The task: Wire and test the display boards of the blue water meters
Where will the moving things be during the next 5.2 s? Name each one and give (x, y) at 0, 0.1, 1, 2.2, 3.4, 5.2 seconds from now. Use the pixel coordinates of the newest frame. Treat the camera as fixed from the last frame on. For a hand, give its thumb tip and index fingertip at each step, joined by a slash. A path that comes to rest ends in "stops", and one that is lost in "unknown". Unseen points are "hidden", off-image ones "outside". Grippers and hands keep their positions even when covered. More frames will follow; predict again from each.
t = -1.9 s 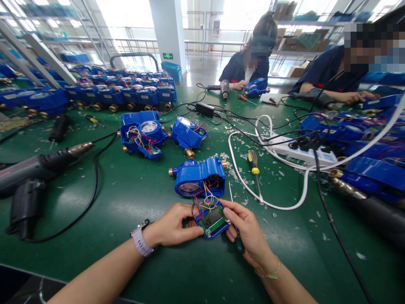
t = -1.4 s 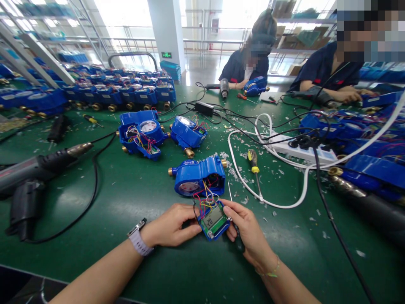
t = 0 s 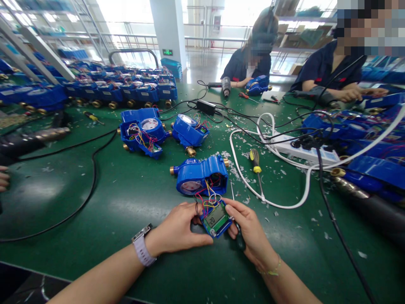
LCD display board in blue tray: (216, 219) (217, 219) (214, 220) (210, 221) (203, 219) (204, 226)
dark green-handled screwdriver: (237, 222) (237, 222) (234, 221) (231, 211) (251, 238) (232, 254)
left hand: (211, 241)/(211, 220) (213, 243)/(211, 219) (213, 245)/(216, 205) (208, 255)/(222, 204) (202, 252)/(214, 200) (206, 254)/(220, 217)
right hand: (225, 205)/(218, 201) (225, 205)/(218, 202) (223, 206)/(214, 204) (222, 205)/(222, 205) (253, 248)/(243, 234) (241, 255)/(227, 264)

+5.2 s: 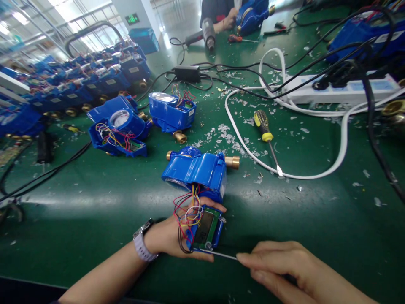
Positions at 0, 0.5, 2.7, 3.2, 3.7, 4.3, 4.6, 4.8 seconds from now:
dark green-handled screwdriver: (246, 260) (246, 266) hidden (234, 270) (232, 267) (239, 266) (245, 268) (248, 267)
left hand: (215, 260)/(224, 215) (214, 261)/(223, 214) (204, 278)/(219, 214) (206, 270)/(217, 213) (208, 262)/(217, 211) (210, 269)/(221, 210) (210, 265)/(220, 211) (210, 276)/(221, 214)
right hand: (258, 262)/(240, 273) (254, 269)/(231, 263) unknown

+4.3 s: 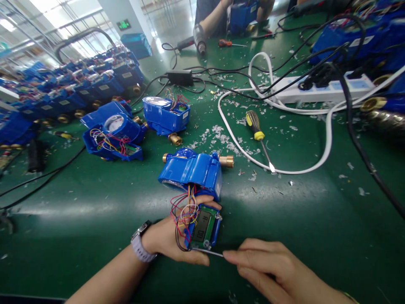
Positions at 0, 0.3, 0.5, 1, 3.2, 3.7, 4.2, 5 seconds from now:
dark green-handled screwdriver: (235, 259) (241, 261) (245, 260) (248, 258) hidden hidden (242, 272) (235, 262)
left hand: (208, 266)/(217, 207) (208, 262)/(216, 208) (209, 272)/(217, 211) (211, 269)/(218, 212) (215, 263)/(217, 214) (212, 262)/(215, 209) (213, 264)/(214, 208) (206, 278)/(212, 202)
right hand: (241, 265)/(218, 260) (249, 266)/(224, 261) (257, 267)/(233, 255) (260, 264)/(237, 256) unknown

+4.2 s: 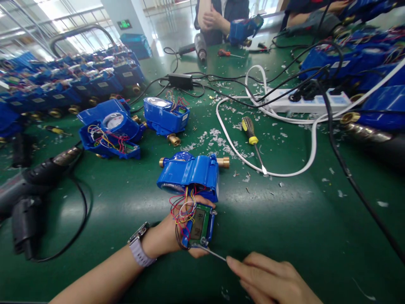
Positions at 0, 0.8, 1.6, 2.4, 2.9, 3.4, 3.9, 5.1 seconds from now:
LCD display board in blue tray: (199, 225) (198, 221) (199, 230) (203, 227) (202, 235) (199, 232) (199, 231) (205, 231)
dark green-handled screwdriver: (235, 265) (229, 256) (217, 264) (220, 267) (222, 273) (217, 267) (215, 274) (209, 263)
left hand: (208, 260)/(210, 206) (202, 271)/(209, 200) (173, 205)/(208, 196) (182, 201)/(209, 201) (188, 211)/(216, 202) (185, 211)/(206, 208) (185, 212)/(207, 208) (188, 211)/(212, 207)
right hand: (249, 271)/(225, 262) (243, 263)/(220, 254) (227, 284)/(207, 261) (223, 280)/(205, 256) (231, 290)/(207, 262) (226, 289)/(203, 258) (216, 281)/(199, 259) (204, 263)/(187, 243)

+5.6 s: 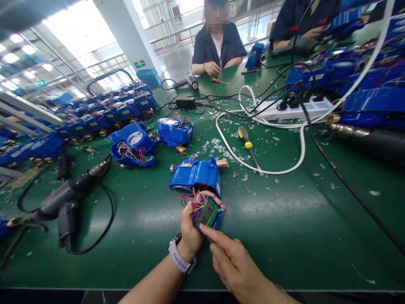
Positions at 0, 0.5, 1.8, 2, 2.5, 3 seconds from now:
dark green-handled screwdriver: (212, 244) (213, 243) (226, 251) (228, 252) (223, 254) (223, 232)

